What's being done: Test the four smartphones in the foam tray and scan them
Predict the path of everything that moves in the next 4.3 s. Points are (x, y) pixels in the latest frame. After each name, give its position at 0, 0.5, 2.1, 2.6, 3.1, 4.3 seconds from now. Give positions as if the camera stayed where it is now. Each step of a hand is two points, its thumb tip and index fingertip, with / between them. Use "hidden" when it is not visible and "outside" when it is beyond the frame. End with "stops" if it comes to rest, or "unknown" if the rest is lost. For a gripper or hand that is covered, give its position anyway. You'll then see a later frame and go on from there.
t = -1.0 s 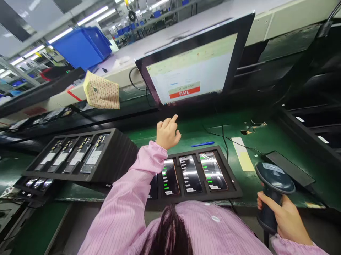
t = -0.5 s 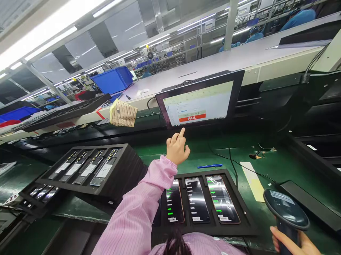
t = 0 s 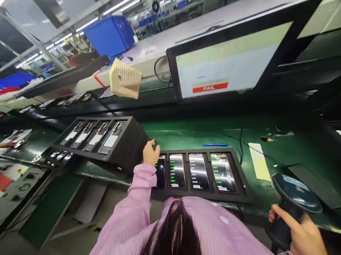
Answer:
handheld barcode scanner: (292, 205) (246, 188) hidden hidden (268, 205) (221, 209)
black foam tray of four screen-up phones: (196, 173) (191, 175) (191, 170) (191, 170) (191, 170) (179, 167)
left hand: (158, 148)/(156, 144) (147, 179)/(148, 177) (196, 114)/(195, 99) (191, 113)/(185, 98) (154, 161)/(147, 154) (161, 190)/(151, 172)
right hand: (267, 204)/(276, 203) (231, 191)/(238, 186) unknown

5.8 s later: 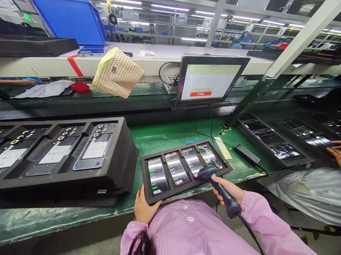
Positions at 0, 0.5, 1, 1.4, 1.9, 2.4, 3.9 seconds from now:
handheld barcode scanner: (218, 187) (218, 183) (221, 184) (220, 184) (218, 186) (177, 185) (174, 197)
right hand: (210, 176)/(211, 185) (211, 173)/(211, 181) (212, 173)/(211, 181) (212, 175)/(213, 183) (211, 176)/(211, 184) (172, 173)/(168, 183) (166, 184)/(164, 196)

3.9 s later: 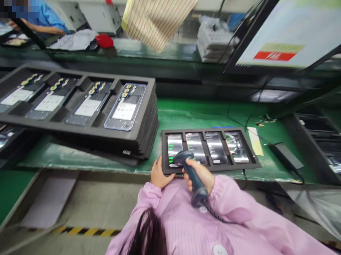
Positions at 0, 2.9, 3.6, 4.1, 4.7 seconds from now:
handheld barcode scanner: (192, 174) hidden (277, 177) (271, 177) (239, 179)
left hand: (173, 172)/(161, 155) (175, 138)/(165, 132) (166, 147)/(157, 143) (163, 148)/(155, 145) (163, 152)/(158, 146)

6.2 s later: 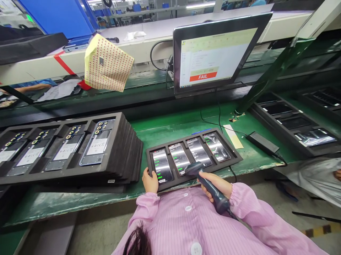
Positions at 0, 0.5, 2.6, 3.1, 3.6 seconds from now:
handheld barcode scanner: (207, 184) (232, 163) (228, 139) (228, 139) hidden
black foam tray of four screen-up phones: (191, 157) (191, 157) (181, 169) (180, 167) (270, 162)
right hand: (198, 172)/(198, 179) (225, 157)/(223, 162) (221, 149)/(225, 151) (227, 144)/(223, 150) unknown

